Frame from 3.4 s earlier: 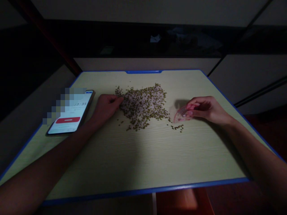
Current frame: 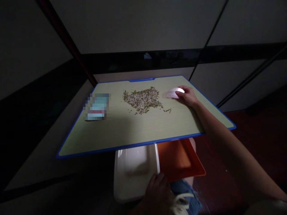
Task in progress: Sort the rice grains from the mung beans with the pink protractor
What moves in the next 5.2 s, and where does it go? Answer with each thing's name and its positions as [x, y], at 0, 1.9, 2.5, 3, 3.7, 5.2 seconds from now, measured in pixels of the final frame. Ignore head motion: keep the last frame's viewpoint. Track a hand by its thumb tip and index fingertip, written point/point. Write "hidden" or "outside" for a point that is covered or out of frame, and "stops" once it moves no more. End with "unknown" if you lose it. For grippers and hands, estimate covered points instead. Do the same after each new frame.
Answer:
pink transparent protractor: [174, 93] [173, 94] [167, 95] [167, 99] stops
white plastic tray: [136, 171] [142, 135] stops
right hand: [175, 93]/[176, 90] [174, 94]/[175, 92] [169, 93]/[170, 91] [168, 98]/[168, 96] stops

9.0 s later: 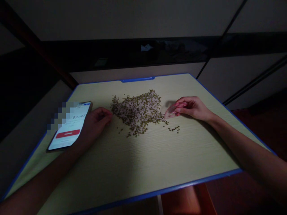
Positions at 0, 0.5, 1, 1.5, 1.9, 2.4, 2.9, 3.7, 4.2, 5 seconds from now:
pink transparent protractor: [172, 111] [173, 113] [171, 115] [168, 119] [170, 130] [177, 109] [173, 113] [172, 115] [173, 112] [174, 109]
small cluster of green mung beans: [174, 128] [174, 128] [174, 128] [174, 128] [175, 135] [176, 137] stops
right hand: [175, 112]/[175, 107] [176, 113]/[176, 109] [175, 115]/[174, 110] [172, 119]/[172, 116] [173, 131]/[172, 126] [180, 109]/[182, 105] [176, 114]/[177, 110] [175, 116]/[177, 113] [177, 114]/[179, 110] [177, 110]/[181, 106]

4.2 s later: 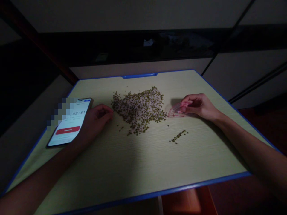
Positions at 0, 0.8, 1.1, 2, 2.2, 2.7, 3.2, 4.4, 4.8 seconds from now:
pink transparent protractor: [176, 110] [177, 107] [175, 106] [176, 109] [177, 109] [176, 108] [177, 111] [174, 115] [175, 121]
right hand: [180, 112]/[182, 108] [181, 109]/[184, 104] [178, 107]/[182, 104] [181, 110]/[184, 106] [182, 110]/[185, 107] [180, 110]/[183, 106] [181, 112]/[184, 110] [178, 116]/[181, 113] [180, 121]/[181, 117]

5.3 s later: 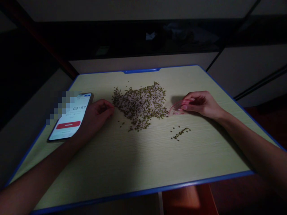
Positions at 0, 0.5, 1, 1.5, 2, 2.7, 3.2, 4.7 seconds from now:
pink transparent protractor: [176, 109] [175, 110] [175, 110] [174, 117] [175, 130] [177, 111] [177, 111] [173, 112]
right hand: [181, 110]/[183, 106] [181, 112]/[184, 109] [180, 110]/[184, 108] [179, 117]/[181, 114] [179, 130]/[178, 126] [179, 115]/[186, 111] [179, 114]/[185, 109] [175, 114]/[181, 109]

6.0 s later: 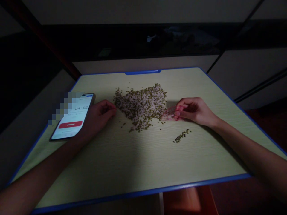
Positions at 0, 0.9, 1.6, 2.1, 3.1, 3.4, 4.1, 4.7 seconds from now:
pink transparent protractor: [170, 114] [167, 114] [167, 113] [166, 114] [159, 116] [159, 119] [157, 122] [155, 127]
right hand: [172, 116]/[178, 113] [169, 116]/[174, 114] [170, 116]/[175, 114] [170, 116]/[174, 115] [165, 118]/[166, 119] [164, 120]/[166, 121] [164, 123]/[162, 123] [164, 128]/[161, 130]

